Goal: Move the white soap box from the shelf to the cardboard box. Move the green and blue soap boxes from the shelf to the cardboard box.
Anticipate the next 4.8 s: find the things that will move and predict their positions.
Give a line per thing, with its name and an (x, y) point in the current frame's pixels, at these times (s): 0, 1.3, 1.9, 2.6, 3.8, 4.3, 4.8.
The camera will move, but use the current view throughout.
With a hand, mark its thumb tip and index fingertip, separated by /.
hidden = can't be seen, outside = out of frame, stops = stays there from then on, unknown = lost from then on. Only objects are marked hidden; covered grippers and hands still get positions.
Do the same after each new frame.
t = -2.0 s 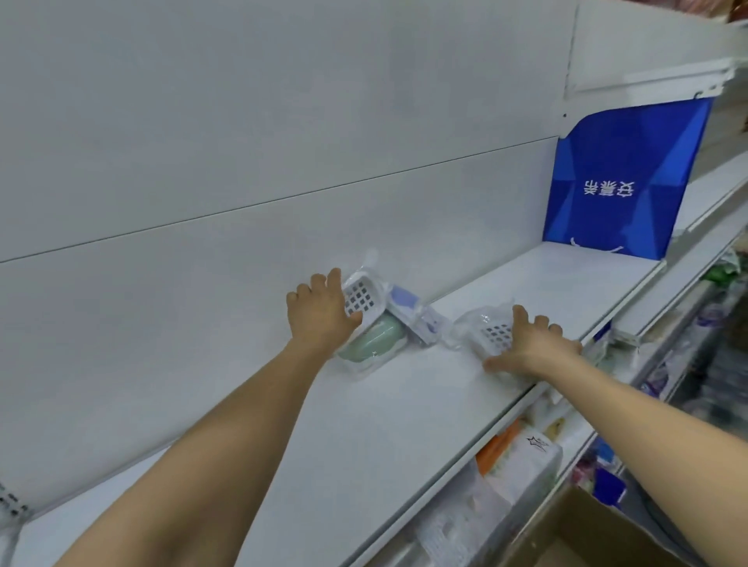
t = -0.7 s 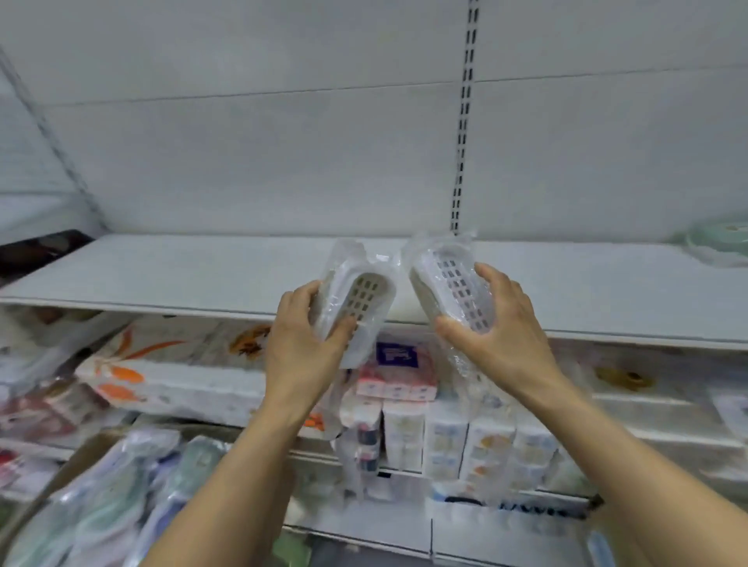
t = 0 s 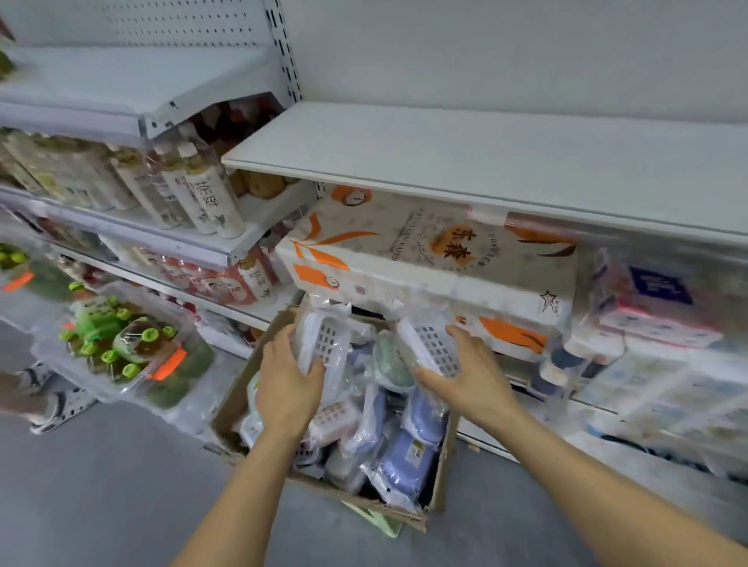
white soap box with beige lid: (323, 346) hidden hidden hidden (342, 390) stops
white soap box with blue lid: (430, 346) (397, 402) stops
green soap box: outside outside outside outside outside (302, 341) (292, 334)
blue soap box: outside outside outside outside outside (433, 373) (414, 351)
left hand: (318, 356)/(291, 324) outside outside outside outside (317, 361)/(281, 335) (304, 339)/(294, 330)
right hand: (415, 368)/(448, 324) outside outside outside outside (422, 378)/(467, 361) (405, 348)/(418, 345)

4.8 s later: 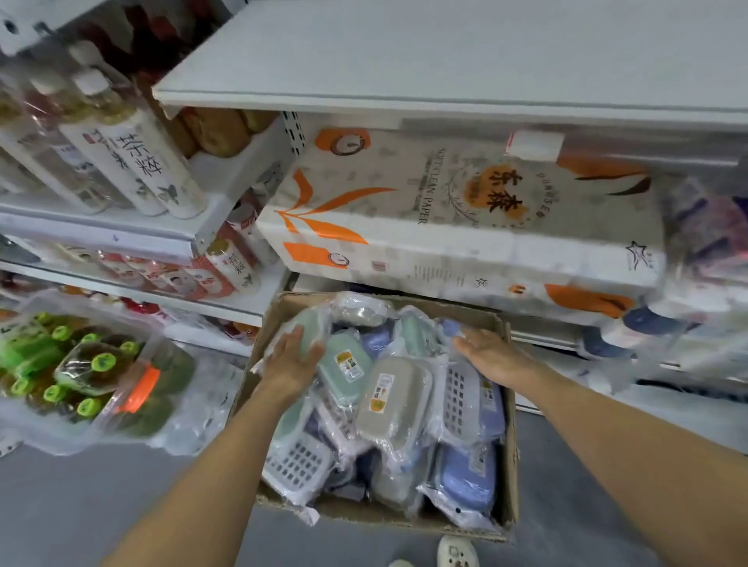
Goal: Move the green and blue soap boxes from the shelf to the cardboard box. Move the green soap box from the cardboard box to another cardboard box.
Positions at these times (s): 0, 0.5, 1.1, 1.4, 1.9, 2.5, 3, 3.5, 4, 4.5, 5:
blue soap box: (453, 332) (470, 346) stops
green soap box: (290, 421) (290, 421) (290, 421) (290, 421) (287, 397) (249, 360) outside outside outside outside outside
green soap box: (346, 367) (346, 367) (346, 367) (346, 367) (332, 355) (330, 347) outside outside outside outside outside
cardboard box full of soap boxes: (380, 412) (382, 408) (381, 404) (378, 408) (391, 384) stops
left hand: (318, 339)/(299, 327) (277, 362)/(265, 350) (241, 384)/(243, 382) (251, 378)/(250, 361) (293, 359)/(243, 373) (264, 388)/(222, 323) outside outside outside outside outside
right hand: (451, 334)/(459, 325) (511, 405)/(519, 387) (503, 464)/(507, 461) (493, 411)/(517, 394) (319, 378)/(358, 325) (303, 373)/(368, 305) outside unknown

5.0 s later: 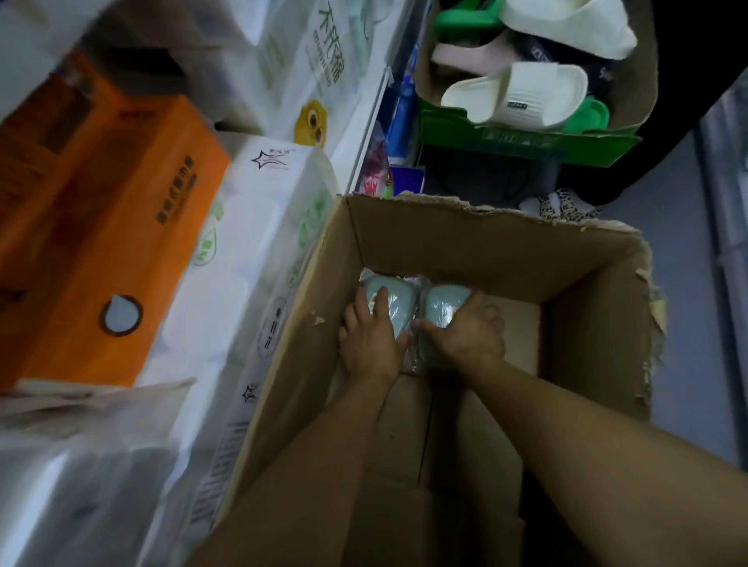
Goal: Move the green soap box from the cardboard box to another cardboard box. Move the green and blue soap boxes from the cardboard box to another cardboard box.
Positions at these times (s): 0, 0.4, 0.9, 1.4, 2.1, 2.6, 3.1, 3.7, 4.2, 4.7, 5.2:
left hand: (409, 327)/(381, 286) (408, 354)/(374, 298) unknown
right hand: (417, 321)/(474, 298) (438, 327)/(473, 294) unknown

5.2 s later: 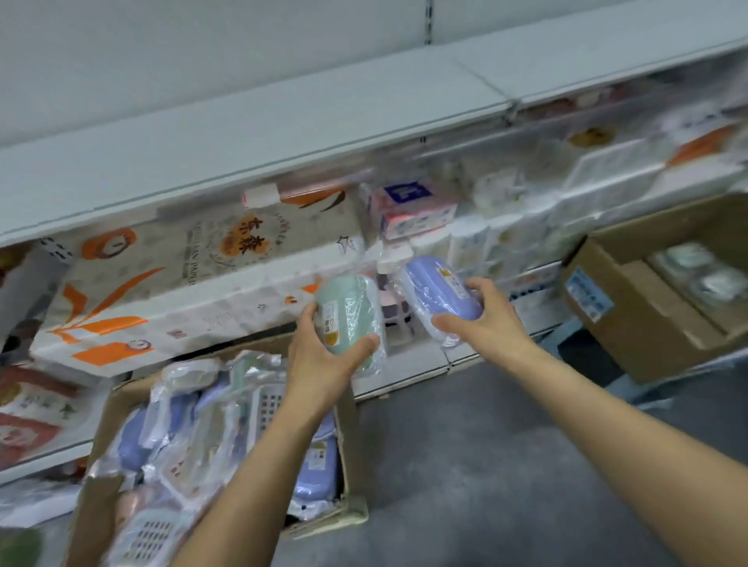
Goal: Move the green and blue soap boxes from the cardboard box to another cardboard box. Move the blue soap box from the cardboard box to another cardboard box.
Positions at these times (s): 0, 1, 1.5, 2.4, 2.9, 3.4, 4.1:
green soap box: (348, 318) (640, 212) (620, 247) outside outside outside outside
blue soap box: (439, 293) (696, 226) (617, 275) (618, 281) stops
left hand: (380, 338)/(319, 298) (666, 225)/(617, 207) (652, 258)/(591, 243) outside/(730, 250) outside outside (704, 249)/(638, 225)
right hand: (432, 320)/(460, 284) (706, 244)/(709, 217) (636, 284)/(613, 260) outside outside outside (715, 223)/(692, 176)

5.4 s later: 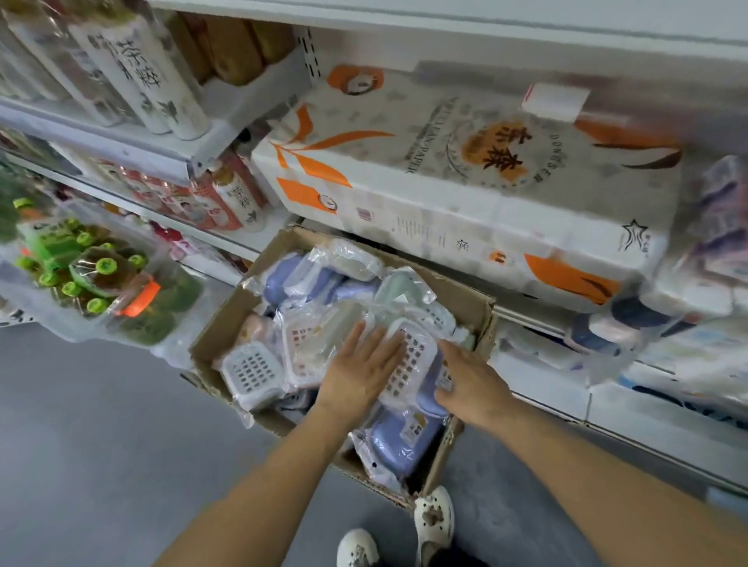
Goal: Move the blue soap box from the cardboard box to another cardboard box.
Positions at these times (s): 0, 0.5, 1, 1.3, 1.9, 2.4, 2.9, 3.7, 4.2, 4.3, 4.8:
white soap box with beige lid: (341, 327) (352, 290) (369, 294) stops
white soap box with blue lid: (406, 362) (406, 362) (347, 365) (347, 359) (482, 404) outside outside outside outside outside outside
blue soap box: (437, 386) (435, 355) (435, 358) (421, 372) (584, 424) outside outside outside outside stops
left hand: (380, 381)/(395, 352) (344, 327)/(317, 287) (359, 376)/(319, 344) (347, 375)/(324, 347) (453, 399)/(446, 387) outside outside outside outside outside outside
right hand: (435, 388)/(438, 340) (408, 356)/(452, 339) (407, 363)/(449, 345) (394, 374)/(445, 372) (584, 434)/(586, 415) outside outside outside outside outside outside

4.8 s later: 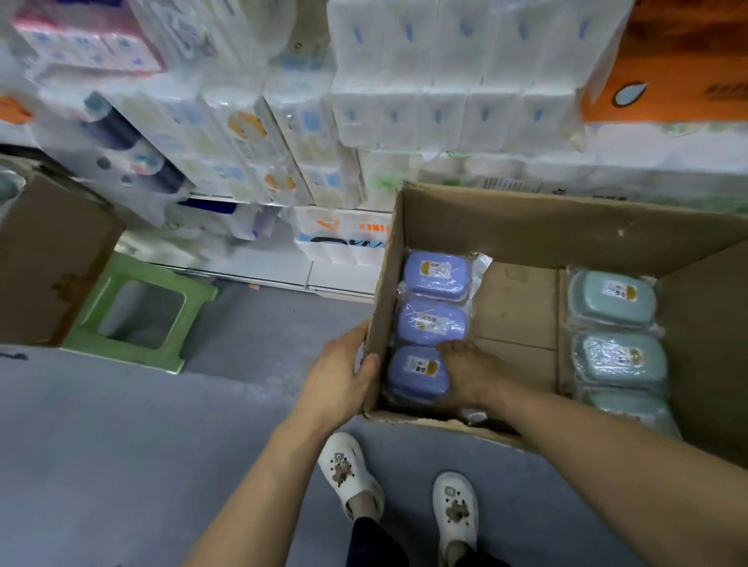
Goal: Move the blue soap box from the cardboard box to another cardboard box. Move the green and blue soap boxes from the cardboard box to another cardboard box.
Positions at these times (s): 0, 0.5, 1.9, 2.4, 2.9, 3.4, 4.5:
left hand: (375, 352)/(379, 318) (370, 338)/(339, 294) outside outside outside outside outside
right hand: (427, 406)/(435, 353) (414, 356)/(422, 306) outside outside outside/(3, 258) outside outside

